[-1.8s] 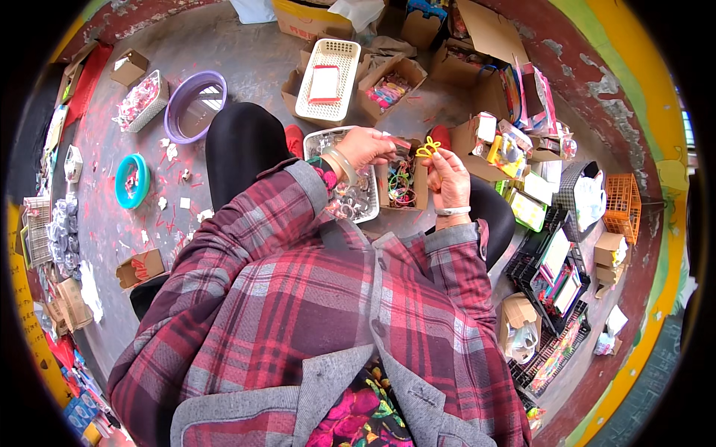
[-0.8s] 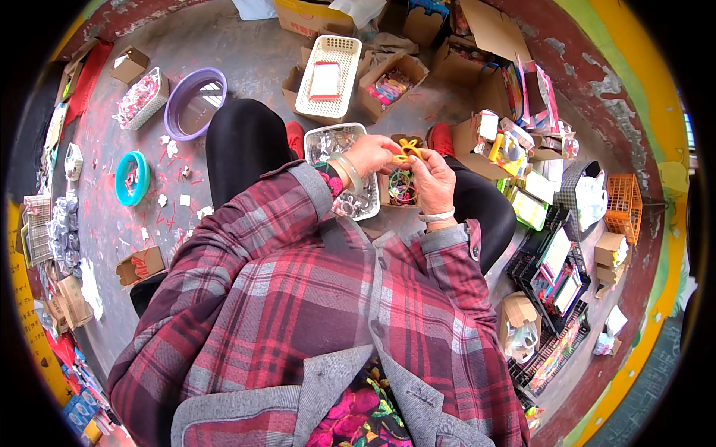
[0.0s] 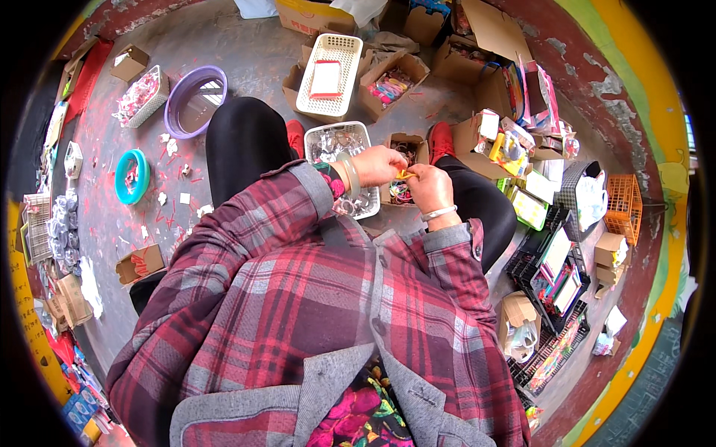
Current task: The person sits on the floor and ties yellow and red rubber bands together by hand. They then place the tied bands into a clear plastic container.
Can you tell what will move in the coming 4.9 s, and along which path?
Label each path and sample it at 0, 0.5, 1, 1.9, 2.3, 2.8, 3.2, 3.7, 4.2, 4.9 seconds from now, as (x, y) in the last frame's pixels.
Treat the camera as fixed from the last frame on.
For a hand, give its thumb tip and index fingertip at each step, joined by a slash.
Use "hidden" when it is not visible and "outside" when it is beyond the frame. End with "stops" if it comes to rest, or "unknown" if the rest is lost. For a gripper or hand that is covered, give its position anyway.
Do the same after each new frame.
yellow elastic band: (406, 174) (412, 169) (411, 176) (409, 186) (415, 182) (419, 177) (418, 167) (415, 171) (418, 168) (411, 168)
left hand: (399, 175)/(404, 165) (400, 172)/(403, 165) (399, 173)/(411, 154) (399, 171)/(401, 151) (407, 163)/(407, 147) (400, 158)/(391, 158) (406, 160)/(408, 161) (406, 160)/(405, 161) (401, 157)/(399, 157) (393, 159)/(393, 158)
right hand: (411, 174)/(410, 169) (406, 171)/(410, 168) (419, 157)/(409, 163) (401, 178)/(401, 173) (409, 171)/(411, 167) (415, 167)/(418, 163) (414, 170)/(415, 162) (409, 177)/(410, 168) (415, 168)/(416, 164) (403, 167)/(409, 167)

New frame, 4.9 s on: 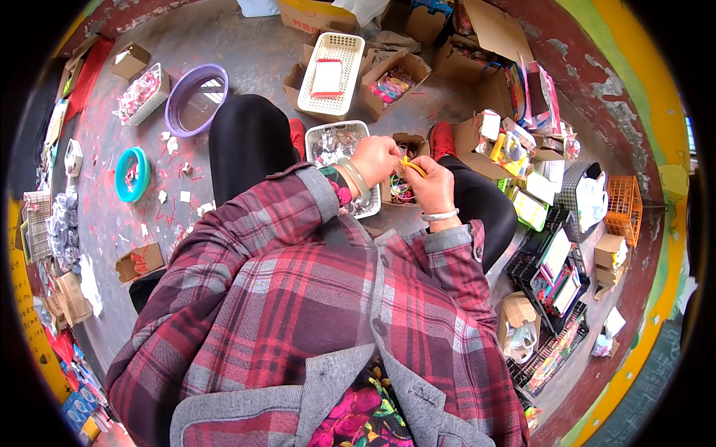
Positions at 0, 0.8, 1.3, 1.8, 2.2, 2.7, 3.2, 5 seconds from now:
left hand: (395, 159)/(395, 158) (403, 159)/(401, 161) (403, 165)/(403, 160) (401, 163)/(400, 159) (403, 169)/(401, 167) (399, 170)/(400, 160) (400, 171)/(414, 161) (400, 169)/(399, 166)

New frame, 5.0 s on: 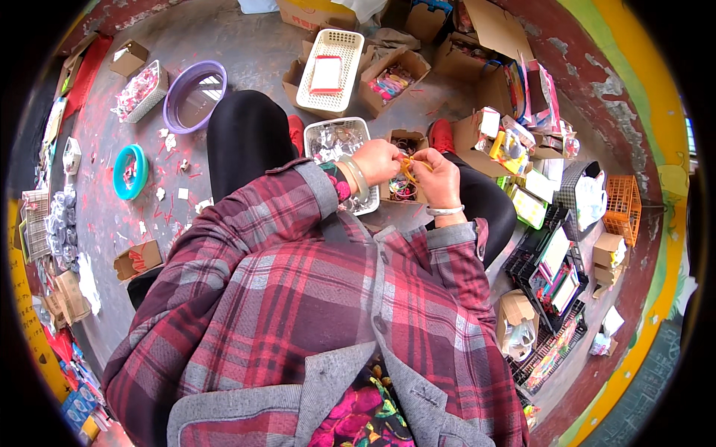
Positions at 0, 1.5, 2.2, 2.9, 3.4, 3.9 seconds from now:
yellow elastic band: (412, 169) (411, 170) (410, 168) (422, 155) (417, 164) (420, 162)
left hand: (399, 166)/(398, 162) (408, 165)/(412, 172) (408, 150)/(415, 156) (411, 144)/(419, 150) (411, 149)/(418, 156) (414, 154)/(420, 156)
right hand: (414, 162)/(416, 157) (414, 169)/(417, 161) (412, 167)/(415, 145) (430, 159)/(432, 155) (421, 167)/(421, 161) (426, 161)/(429, 155)

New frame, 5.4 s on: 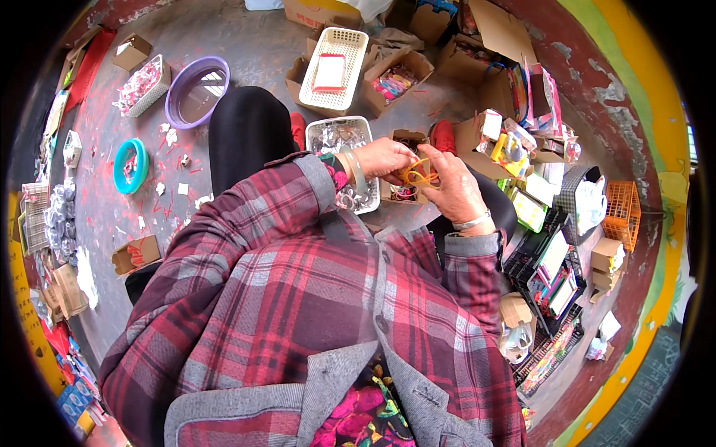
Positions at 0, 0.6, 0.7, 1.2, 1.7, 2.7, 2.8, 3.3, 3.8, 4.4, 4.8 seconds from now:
yellow elastic band: (418, 173) (413, 176) (411, 177) (408, 180) (408, 178) (409, 176) (410, 176) (417, 173) (414, 174) (412, 169) (421, 156)
left hand: (414, 160)/(419, 166) (413, 156)/(414, 163) (414, 157)/(415, 164) (415, 165)/(417, 172) (415, 162)/(417, 167) (419, 154)/(423, 164) (418, 153)/(423, 163) (416, 152)/(424, 158) (419, 154)/(426, 160) (418, 148)/(428, 152) (419, 139)/(428, 147)
right hand: (429, 178)/(425, 146) (434, 184)/(422, 160) (433, 187)/(421, 163) (423, 186)/(411, 158) (430, 184)/(424, 174) (425, 178)/(419, 163) (428, 179)/(421, 163) (436, 175)/(427, 157) (435, 172)/(428, 163) (431, 166)/(424, 154) (443, 155)/(440, 150)

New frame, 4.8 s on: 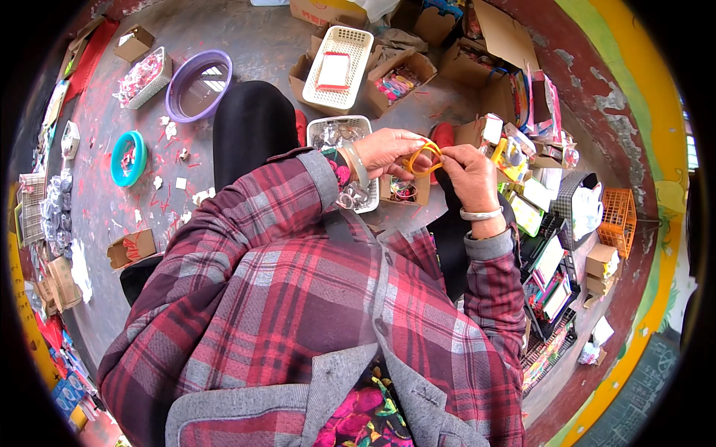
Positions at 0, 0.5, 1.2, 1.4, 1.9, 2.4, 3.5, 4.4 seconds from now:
yellow elastic band: (424, 158) (423, 159) (426, 161) (425, 162) (427, 146) (423, 140) (415, 156) (422, 166)
left hand: (423, 141)/(431, 149) (422, 144)/(431, 151) (424, 142)/(437, 145) (425, 142)/(437, 144) (418, 128)/(431, 131) (413, 105)/(426, 112) (410, 140)/(409, 142) (415, 148)/(413, 153)
right hand: (446, 157)/(444, 152) (440, 154)/(440, 147) (444, 155)/(448, 152) (442, 156)/(446, 156) (444, 154)/(447, 140) (433, 159)/(429, 157) (448, 157)/(440, 155) (437, 159)/(433, 155)

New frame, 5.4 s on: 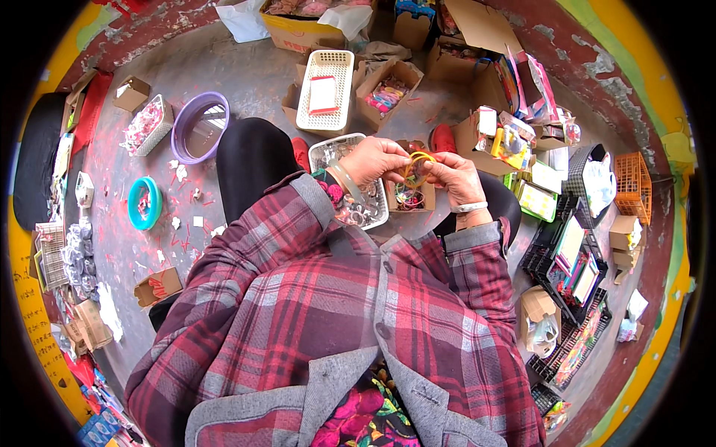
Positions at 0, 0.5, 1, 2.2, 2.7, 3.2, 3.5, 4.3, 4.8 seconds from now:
yellow elastic band: (417, 169) (412, 177) (411, 175) (408, 187) (409, 176) (417, 166) (413, 163) (407, 169) (415, 150)
left hand: (409, 158)/(411, 161) (410, 162)/(415, 167) (410, 158)/(417, 163) (413, 162)/(417, 171) (411, 152)/(418, 156) (407, 148)/(416, 151) (404, 142)/(416, 146) (404, 145)/(413, 147) (398, 130)/(406, 132)
right hand: (430, 160)/(426, 159) (428, 167)/(424, 167) (427, 169)/(431, 151) (423, 174)/(418, 168) (418, 172)/(420, 164) (421, 168)/(421, 152) (430, 162)/(432, 150) (422, 157)/(428, 144) (427, 155)/(422, 157)

